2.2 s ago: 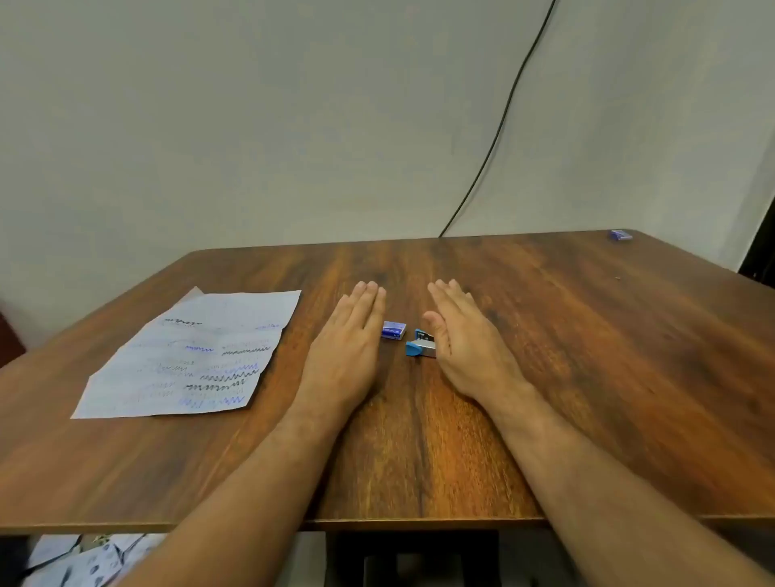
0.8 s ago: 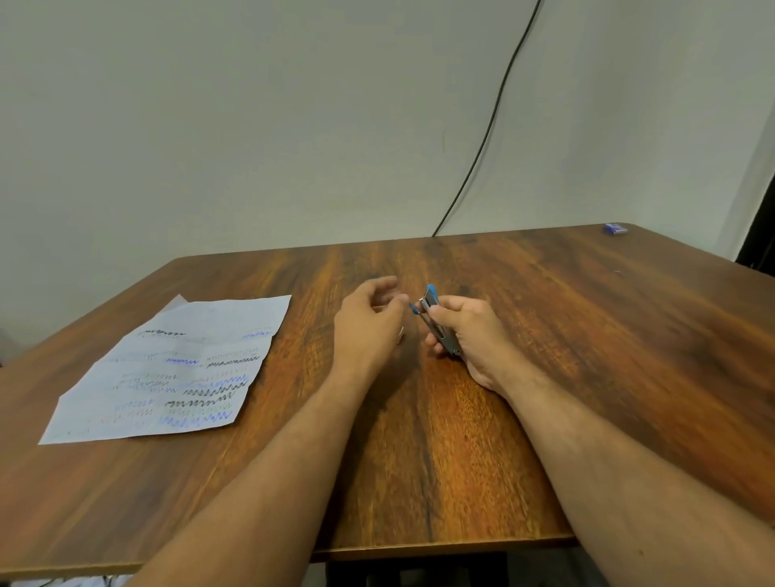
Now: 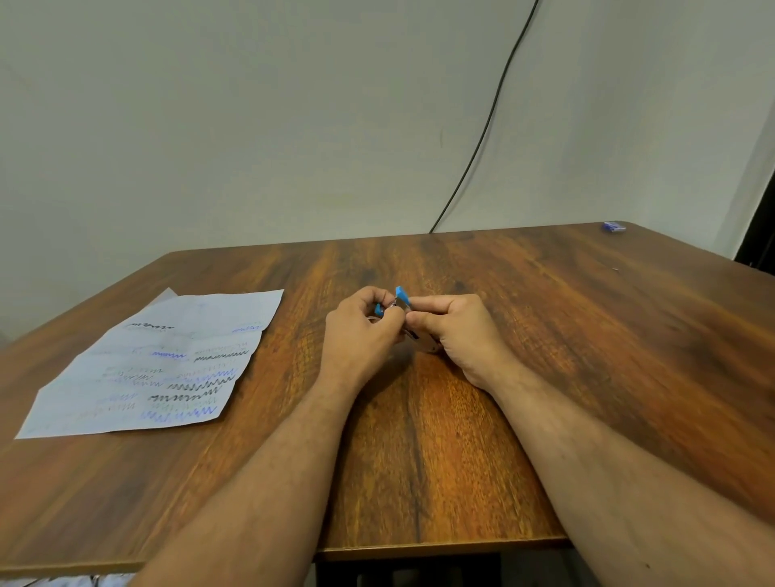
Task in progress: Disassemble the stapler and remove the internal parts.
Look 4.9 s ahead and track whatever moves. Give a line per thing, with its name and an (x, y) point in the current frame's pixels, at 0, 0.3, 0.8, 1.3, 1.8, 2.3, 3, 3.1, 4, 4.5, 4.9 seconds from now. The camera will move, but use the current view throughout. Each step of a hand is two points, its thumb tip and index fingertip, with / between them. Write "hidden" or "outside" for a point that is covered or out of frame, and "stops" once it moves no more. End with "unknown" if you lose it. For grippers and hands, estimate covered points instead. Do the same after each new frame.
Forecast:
small blue and metal stapler: (401, 312) (398, 314) (412, 319) (433, 328) (420, 332) (409, 339) (399, 340) (400, 340) (413, 338) stops
left hand: (396, 309)/(400, 308) (394, 313)/(399, 313) (385, 317)/(396, 316) (387, 339)/(398, 311) (391, 344)/(398, 322) (402, 357)/(407, 327) (404, 358)/(401, 338) (404, 357)/(400, 341) (398, 347)/(395, 334) (381, 355)/(385, 322) (377, 350)/(383, 318)
right hand: (409, 316)/(401, 298) (405, 318)/(398, 301) (412, 304)/(413, 288) (453, 307)/(462, 286) (459, 320)/(448, 329) (425, 324)/(411, 327) (407, 340)/(405, 340) (412, 342)/(409, 337) (438, 318)/(423, 317) (431, 335)/(380, 326) (430, 331)/(391, 326)

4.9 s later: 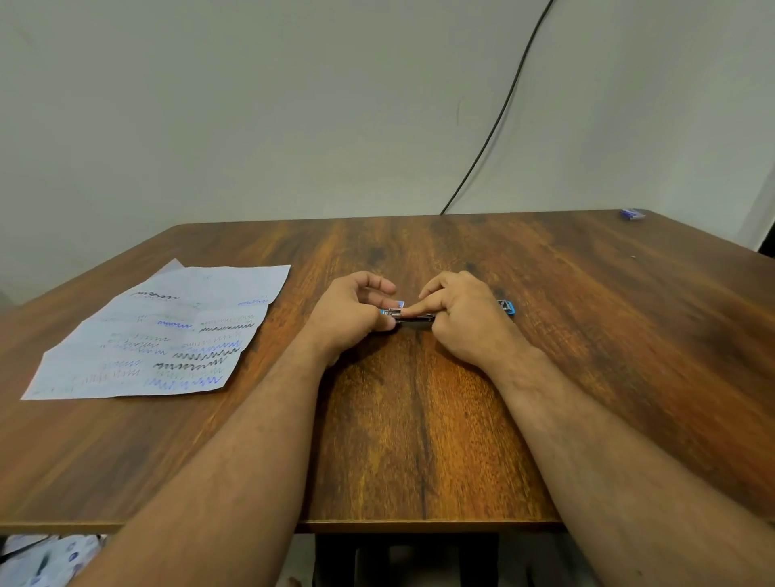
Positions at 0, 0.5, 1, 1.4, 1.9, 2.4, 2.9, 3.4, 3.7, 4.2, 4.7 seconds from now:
small blue and metal stapler: (420, 317) (419, 317) (419, 312) (416, 302) (415, 290) (417, 293) (414, 304) (416, 296) (425, 294) (432, 302) (428, 304)
small blue staple box: hidden hidden hidden hidden (396, 312) (396, 312) (396, 312) (396, 312) (396, 312) (376, 299) (396, 279)
left hand: (385, 329)/(392, 296) (385, 328)/(393, 299) (388, 324)/(401, 300) (399, 310)/(406, 280) (399, 297)/(407, 281) (405, 304)/(408, 288) (402, 295)/(407, 292) (393, 280)/(399, 285) (364, 295)/(386, 273) (362, 306)/(376, 286) (387, 296)/(394, 268)
right hand: (440, 311)/(400, 305) (447, 311)/(414, 309) (444, 303)/(431, 300) (429, 290)/(423, 288) (425, 282)/(421, 274) (420, 289)/(421, 276) (422, 291)/(417, 281) (427, 286)/(419, 289) (450, 283)/(436, 290) (458, 287)/(450, 299) (456, 272)/(450, 259)

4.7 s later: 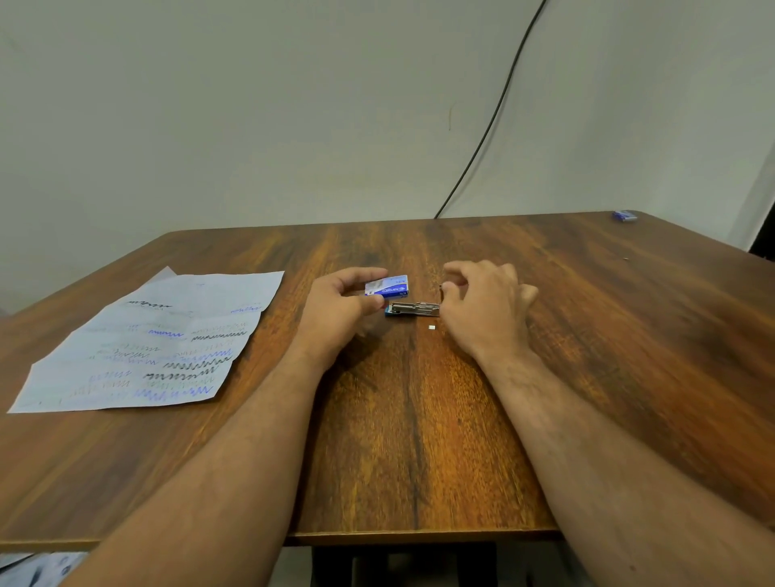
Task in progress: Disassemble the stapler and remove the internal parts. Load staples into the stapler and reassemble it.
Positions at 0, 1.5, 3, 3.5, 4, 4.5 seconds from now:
left hand: (380, 302)/(387, 274) (384, 284)/(392, 276) (367, 275)/(368, 272) (357, 281)/(366, 271) (367, 285)/(376, 278) (373, 286)/(380, 275)
right hand: (449, 277)/(443, 264) (418, 281)/(415, 264) (409, 303)/(410, 296) (433, 306)/(419, 314) (441, 321)/(426, 319) (425, 308)/(419, 314)

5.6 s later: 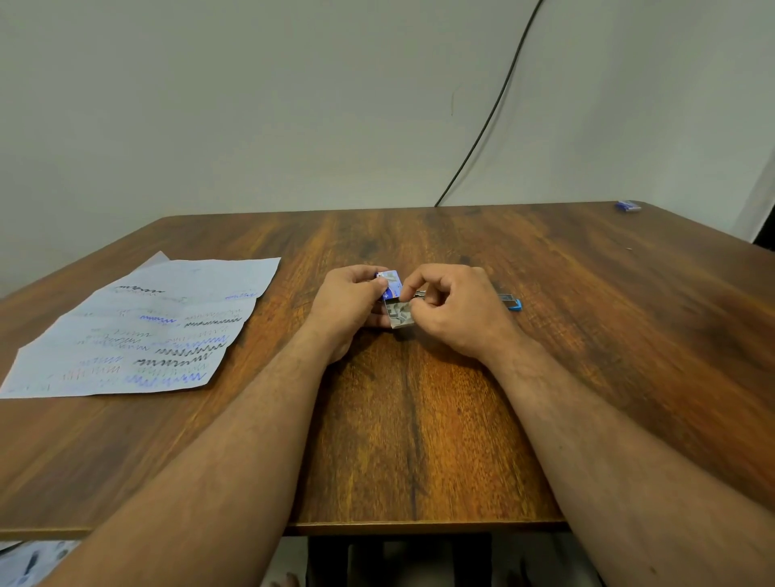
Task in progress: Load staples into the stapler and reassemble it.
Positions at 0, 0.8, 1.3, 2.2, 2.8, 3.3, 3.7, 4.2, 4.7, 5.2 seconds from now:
small blue staple box: (392, 294) (387, 287) (389, 290) (383, 277) (384, 273) (384, 270) (392, 270) (370, 270) (371, 290) hidden
left hand: (379, 283)/(390, 278) (374, 276)/(382, 271) (379, 279)/(388, 276) (367, 265)/(369, 260) (371, 263)/(371, 252) (378, 279)/(375, 251) (393, 296)/(387, 252) (382, 280)/(357, 252) (373, 294)/(360, 274) (426, 294)/(433, 279)
right hand: (420, 303)/(407, 302) (405, 299)/(396, 296) (400, 298)/(404, 298) (447, 290)/(424, 296) (399, 282)/(396, 292) (404, 277)/(399, 294) (406, 276)/(403, 293) (459, 281)/(439, 273) (447, 275)/(436, 259) (422, 282)/(427, 242)

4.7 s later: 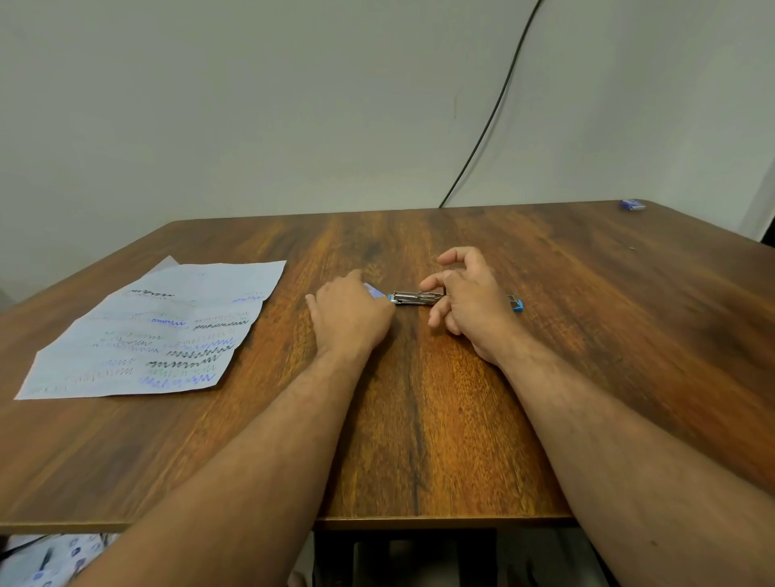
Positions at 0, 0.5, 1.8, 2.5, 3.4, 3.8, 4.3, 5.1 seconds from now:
short strip of staples: hidden hidden (412, 284) (424, 280) (427, 297) (428, 300) (429, 302) hidden
left hand: (376, 295)/(364, 276) (429, 295)/(435, 281) (405, 287)/(401, 250) (408, 295)/(405, 279) (394, 297)/(405, 292) (404, 301)/(412, 296) (408, 305)/(413, 301) (411, 300)/(420, 294)
right hand: (449, 276)/(438, 261) (424, 284)/(429, 244) (418, 279)/(413, 274) (430, 276)/(423, 269) (435, 288)/(428, 286) (438, 289)/(430, 288) (439, 293)/(430, 292) (453, 296)/(426, 293)

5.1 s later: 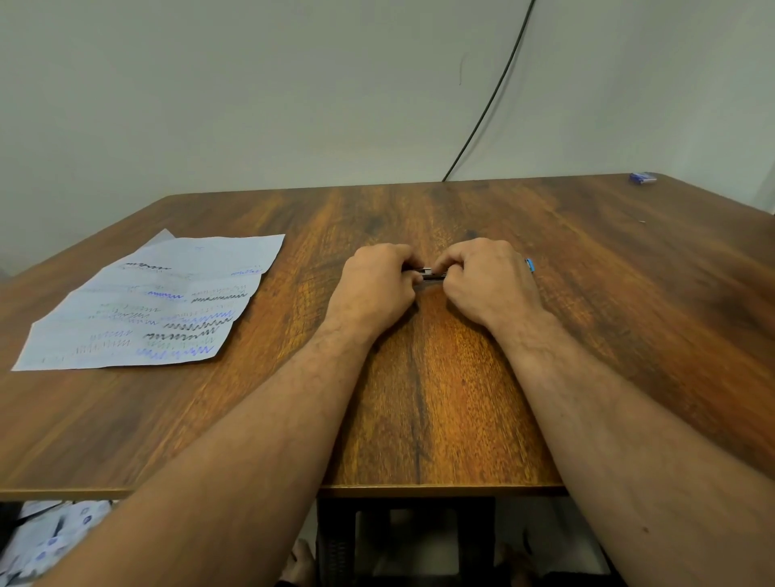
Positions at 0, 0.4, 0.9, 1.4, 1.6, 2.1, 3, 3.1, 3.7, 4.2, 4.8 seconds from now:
small blue and metal stapler: (431, 275) (435, 274) (436, 276) (432, 272) (428, 275) (438, 269) (432, 260) (427, 258) (424, 242) (432, 238) (442, 250)
left hand: (414, 271)/(423, 266) (418, 270)/(424, 261) (423, 276)/(432, 264) (419, 272)/(424, 263) (419, 274)/(428, 267) (419, 265)/(422, 256) (395, 250)/(400, 246) (387, 247)/(395, 244) (373, 239)/(383, 229) (371, 238)/(384, 226) (404, 248)/(414, 237)
right hand: (457, 267)/(429, 265) (458, 264)/(430, 270) (453, 266)/(426, 274) (444, 261)/(439, 253) (440, 266)/(430, 260) (465, 265)/(442, 248) (473, 266)/(461, 241) (474, 266)/(466, 240) (470, 244)/(488, 219) (481, 227)/(496, 192) (454, 224)/(475, 178)

